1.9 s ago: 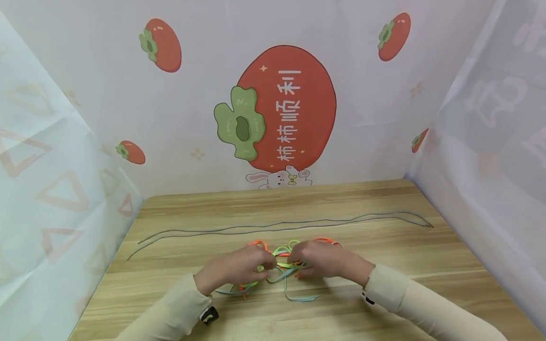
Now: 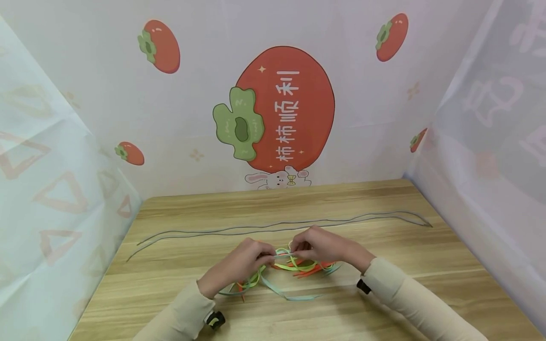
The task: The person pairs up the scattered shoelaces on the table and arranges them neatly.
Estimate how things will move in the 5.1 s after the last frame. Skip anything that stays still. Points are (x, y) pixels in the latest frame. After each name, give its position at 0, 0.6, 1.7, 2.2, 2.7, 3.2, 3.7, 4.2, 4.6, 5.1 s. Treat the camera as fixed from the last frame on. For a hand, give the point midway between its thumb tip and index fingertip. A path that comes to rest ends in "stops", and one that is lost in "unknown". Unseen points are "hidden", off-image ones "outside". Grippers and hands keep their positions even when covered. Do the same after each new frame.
light blue shoelace: (282, 254) (281, 252) (279, 247) (277, 245) (278, 243) (279, 242) (280, 240) (279, 238) (275, 235) (272, 229)
left hand: (271, 263) (255, 258) (229, 257) (217, 255) (206, 256) (202, 258) (195, 257) (184, 253) (176, 251) (171, 244)
right hand: (290, 259) (300, 255) (321, 250) (329, 247) (340, 244) (348, 237) (358, 232) (363, 231) (364, 228) (364, 222)

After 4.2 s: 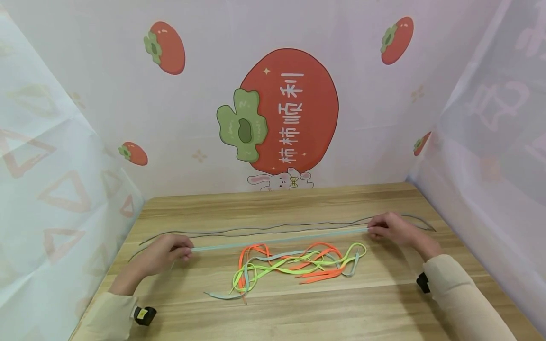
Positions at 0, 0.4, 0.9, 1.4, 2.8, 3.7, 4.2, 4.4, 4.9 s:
light blue shoelace: (281, 240) (277, 236) (275, 231) (275, 226) (280, 221) stops
left hand: (186, 254) (177, 251) (173, 244) (175, 237) (188, 227) (217, 230) (248, 251) (254, 257) (259, 262)
right hand: (366, 234) (367, 231) (367, 225) (365, 219) (365, 215) (340, 212) (307, 229) (296, 236) (278, 255)

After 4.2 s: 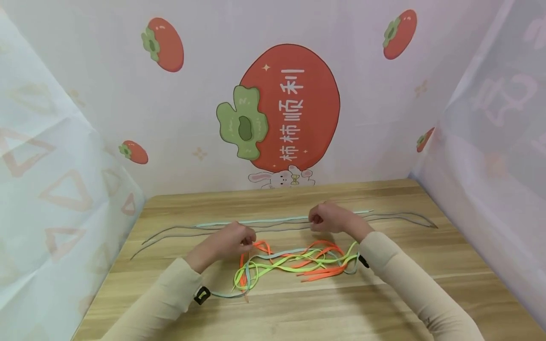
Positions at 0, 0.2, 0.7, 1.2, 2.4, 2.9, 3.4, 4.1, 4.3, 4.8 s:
light blue shoelace: (282, 253) (282, 253) (275, 256) (272, 248) (274, 242) (276, 242) (278, 242) (280, 244) (282, 244) (285, 243)
left hand: (249, 249) (255, 256) (260, 260) (267, 252) (245, 251) (234, 252) (227, 251) (217, 256) (214, 257) (209, 257)
right hand: (308, 228) (297, 235) (279, 253) (269, 256) (296, 245) (312, 243) (323, 242) (337, 242) (342, 241) (356, 239)

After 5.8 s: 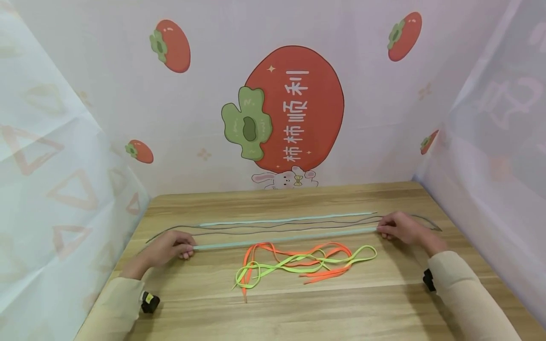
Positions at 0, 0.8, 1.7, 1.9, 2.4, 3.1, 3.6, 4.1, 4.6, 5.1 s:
light blue shoelace: (287, 239) (286, 224) (287, 215) stops
left hand: (189, 252) (186, 233) (191, 220) (192, 220) (191, 222) (199, 226) (243, 244) (273, 266) (272, 270) (279, 272)
right hand: (376, 234) (381, 221) (374, 212) (372, 212) (376, 211) (356, 214) (322, 229) (296, 256) (285, 274) (280, 273)

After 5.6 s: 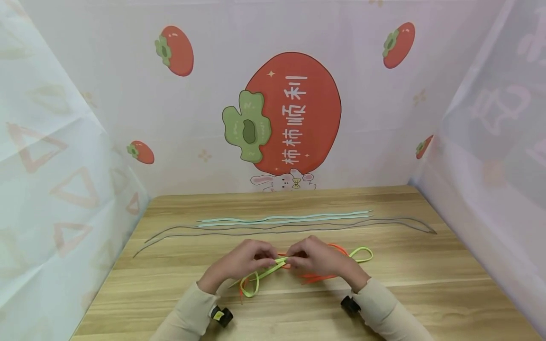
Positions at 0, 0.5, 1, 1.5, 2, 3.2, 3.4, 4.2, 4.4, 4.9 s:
neon yellow-green shoelace: (282, 260) (279, 253) (275, 245) (274, 241) (275, 237) (274, 231) (274, 231) (274, 232) (276, 232) (279, 233)
left hand: (273, 265) (258, 260) (244, 251) (230, 248) (209, 246) (180, 241) (179, 241) (176, 242) (177, 242) (181, 242)
right hand: (282, 266) (291, 257) (298, 251) (304, 245) (310, 241) (331, 232) (337, 232) (362, 228) (366, 227) (370, 227)

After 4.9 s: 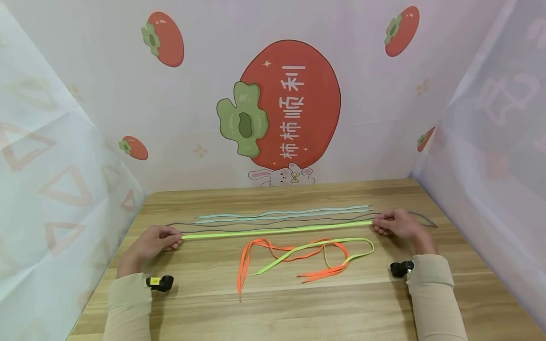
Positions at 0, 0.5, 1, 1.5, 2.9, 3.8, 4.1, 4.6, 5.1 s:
neon yellow-green shoelace: (318, 242) (318, 242) (318, 242) (318, 242) (309, 254) (284, 275) (286, 279) (282, 270) (282, 261)
left hand: (177, 240) (180, 241) (173, 239) (194, 231) (260, 264) (285, 274) (284, 288) (277, 279) (266, 272)
right hand: (371, 223) (370, 225) (376, 225) (357, 222) (309, 257) (286, 283) (286, 282) (281, 274) (288, 266)

